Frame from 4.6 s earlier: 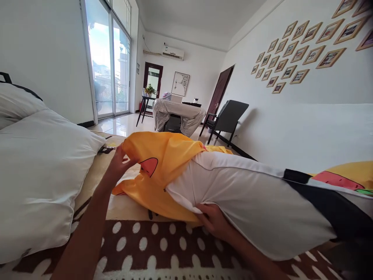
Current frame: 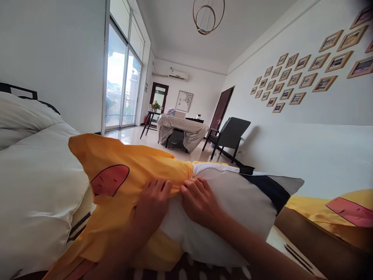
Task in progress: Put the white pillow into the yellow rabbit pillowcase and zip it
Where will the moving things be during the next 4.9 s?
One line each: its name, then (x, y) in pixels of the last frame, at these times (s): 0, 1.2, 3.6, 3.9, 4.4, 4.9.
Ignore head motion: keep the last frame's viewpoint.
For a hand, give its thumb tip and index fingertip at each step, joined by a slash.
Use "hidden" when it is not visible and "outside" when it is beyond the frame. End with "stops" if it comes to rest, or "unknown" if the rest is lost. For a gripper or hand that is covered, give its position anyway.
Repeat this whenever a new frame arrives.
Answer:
yellow rabbit pillowcase: (128, 183) (128, 188) (140, 183) (139, 186) (141, 189) (149, 181)
white pillow with black stripe: (224, 210) (224, 212) (214, 232) (215, 236) (207, 224) (215, 220)
left hand: (161, 188)/(167, 191) (166, 200)/(163, 205) (196, 189)/(197, 187) (197, 188)/(197, 187) (156, 161)/(149, 148) (125, 153)/(114, 164)

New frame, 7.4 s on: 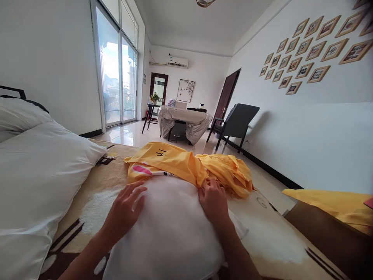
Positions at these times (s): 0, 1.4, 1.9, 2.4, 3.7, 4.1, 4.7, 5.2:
yellow rabbit pillowcase: (166, 163) (162, 186) (163, 187) (170, 199) (169, 204) (168, 204) (166, 200) (169, 202)
white pillow with black stripe: (169, 229) (192, 250) (217, 275) stops
left hand: (143, 197)/(147, 189) (138, 211)/(141, 210) unknown
right hand: (203, 186)/(203, 185) (194, 194)/(189, 179) (246, 198)/(241, 183) (263, 268)/(229, 238) (234, 180)/(230, 177) (213, 197)/(207, 195) (194, 191)/(192, 188) (203, 189)/(206, 193)

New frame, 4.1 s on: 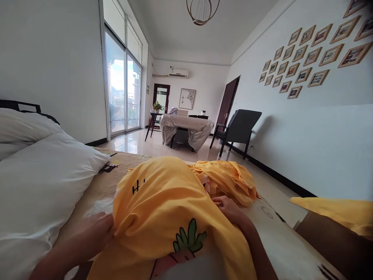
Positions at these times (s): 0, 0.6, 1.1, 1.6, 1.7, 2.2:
left hand: (112, 225)/(104, 237) (142, 206)/(142, 210) (126, 203)/(130, 205) (129, 205)/(122, 219) (142, 212)/(130, 227) (123, 219)/(123, 233)
right hand: (212, 205)/(206, 203) (192, 198)/(190, 196) (200, 196)/(203, 200) (203, 194)/(207, 198) (193, 204)/(197, 207) (205, 213)/(209, 220)

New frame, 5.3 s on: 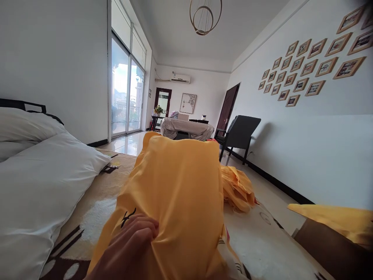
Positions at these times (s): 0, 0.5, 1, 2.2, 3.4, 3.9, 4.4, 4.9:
yellow rabbit pillowcase: (175, 202) (164, 197) (163, 197) (171, 210) (198, 226) (161, 222) (188, 209) (179, 196)

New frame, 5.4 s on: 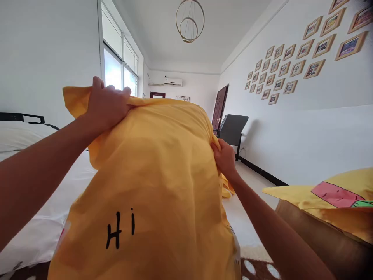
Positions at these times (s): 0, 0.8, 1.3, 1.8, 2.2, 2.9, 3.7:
yellow rabbit pillowcase: (154, 187) (160, 192) (158, 199) (155, 199) (154, 191) (151, 191) (151, 196)
white pillow with black stripe: hidden (151, 241) (159, 248) stops
right hand: (211, 144)/(210, 145) (192, 203)/(189, 200) unknown

